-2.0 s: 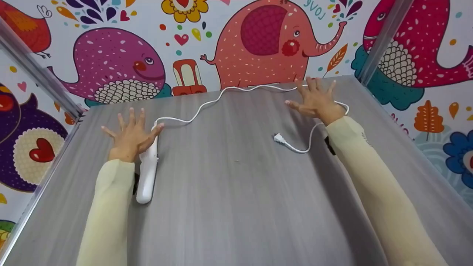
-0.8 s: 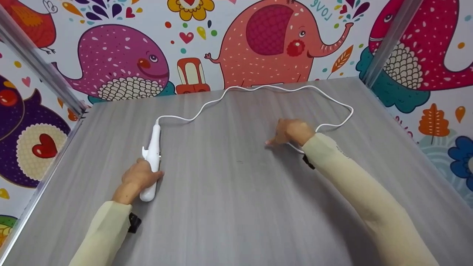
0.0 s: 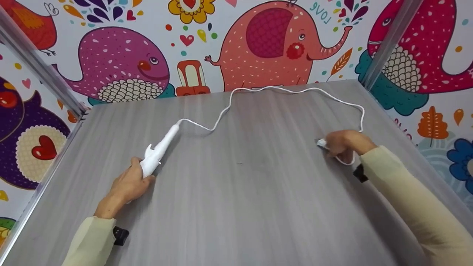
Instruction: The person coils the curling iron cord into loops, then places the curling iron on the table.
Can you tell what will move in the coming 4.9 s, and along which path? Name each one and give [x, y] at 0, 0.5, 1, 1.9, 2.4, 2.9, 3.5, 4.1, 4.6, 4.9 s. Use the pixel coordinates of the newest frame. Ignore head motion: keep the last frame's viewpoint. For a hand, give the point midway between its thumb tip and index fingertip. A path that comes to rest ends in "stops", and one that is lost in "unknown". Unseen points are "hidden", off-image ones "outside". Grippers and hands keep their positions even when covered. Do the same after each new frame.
white curling iron with cord: [152, 159] [159, 156] [185, 150] [204, 120] [206, 124] [210, 123] [218, 131] [220, 158] [233, 166] [226, 156]
left hand: [147, 171] [155, 167] [174, 159] [195, 133] [196, 138] [204, 136] [215, 142] [215, 168] [223, 177] [218, 166]
right hand: [333, 161] [355, 157] unknown

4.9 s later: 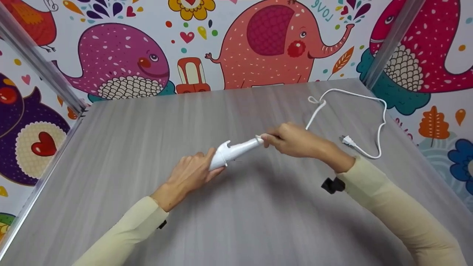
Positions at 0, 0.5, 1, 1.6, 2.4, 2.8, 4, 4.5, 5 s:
white curling iron with cord: [225, 154] [224, 148] [233, 165] [225, 152] [225, 147] [235, 163] [226, 151] [229, 150] [233, 158]
left hand: [217, 164] [218, 161] [223, 176] [218, 164] [220, 162] [227, 174] [220, 164] [224, 163] [227, 171]
right hand: [263, 148] [268, 161] [273, 152] [262, 146] [270, 155] [275, 149] [263, 148] [268, 156] [271, 152]

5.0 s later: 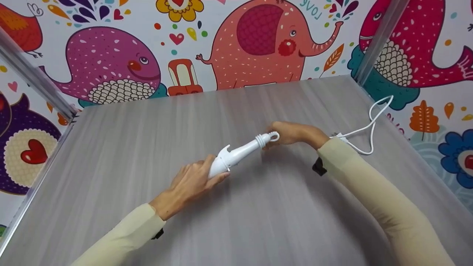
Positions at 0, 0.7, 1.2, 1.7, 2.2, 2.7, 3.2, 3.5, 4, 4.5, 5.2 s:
white curling iron with cord: [227, 159] [226, 162] [219, 155] [215, 147] [213, 149] [214, 149] [223, 159] [227, 163] [228, 161] [219, 150] [221, 148]
left hand: [220, 172] [218, 175] [214, 166] [209, 162] [208, 163] [211, 163] [216, 172] [219, 175] [220, 173] [214, 162] [217, 161]
right hand: [264, 151] [253, 143] [247, 137] [247, 140] [252, 156] [258, 154] [263, 152] [264, 145] [253, 141] [245, 133] [254, 152]

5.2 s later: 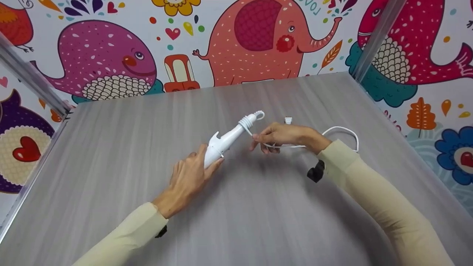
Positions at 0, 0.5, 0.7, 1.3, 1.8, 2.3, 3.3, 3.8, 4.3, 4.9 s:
white curling iron with cord: [218, 146] [224, 153] [226, 158] [232, 167] [220, 151] [212, 140] [224, 151] [232, 159] [223, 153] [208, 136]
left hand: [215, 158] [218, 166] [219, 170] [223, 177] [214, 163] [207, 154] [218, 165] [223, 171] [217, 165] [203, 150]
right hand: [252, 149] [260, 150] [265, 144] [255, 144] [248, 136] [250, 142] [258, 136] [256, 136] [245, 133] [242, 134]

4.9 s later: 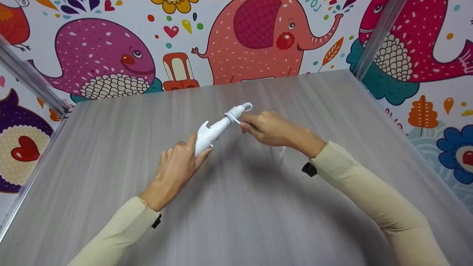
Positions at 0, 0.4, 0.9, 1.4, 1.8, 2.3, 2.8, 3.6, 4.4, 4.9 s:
white curling iron with cord: [208, 136] [209, 141] [217, 148] [225, 160] [225, 160] [216, 151] [215, 146] [220, 136] [228, 148] [237, 161]
left hand: [203, 150] [202, 155] [209, 163] [216, 172] [216, 172] [209, 162] [208, 159] [215, 150] [222, 162] [229, 173]
right hand: [242, 134] [244, 155] [248, 146] [253, 143] [246, 140] [244, 138] [248, 147] [246, 147] [262, 137] [254, 138]

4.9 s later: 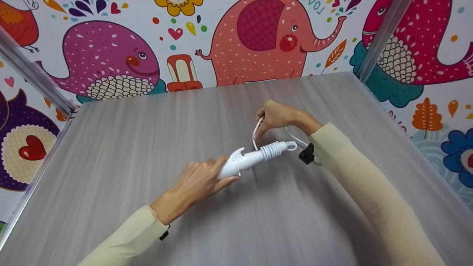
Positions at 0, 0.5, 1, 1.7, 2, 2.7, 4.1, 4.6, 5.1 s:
white curling iron with cord: [239, 162] [234, 162] [221, 157] [221, 154] [221, 156] [231, 163] [225, 162] [220, 155] [227, 159]
left hand: [231, 174] [225, 174] [215, 168] [214, 168] [214, 169] [223, 176] [218, 172] [213, 169] [220, 173]
right hand: [256, 139] [248, 135] [250, 145] [255, 170] [256, 167] [260, 152] [245, 156] [255, 169] [255, 160]

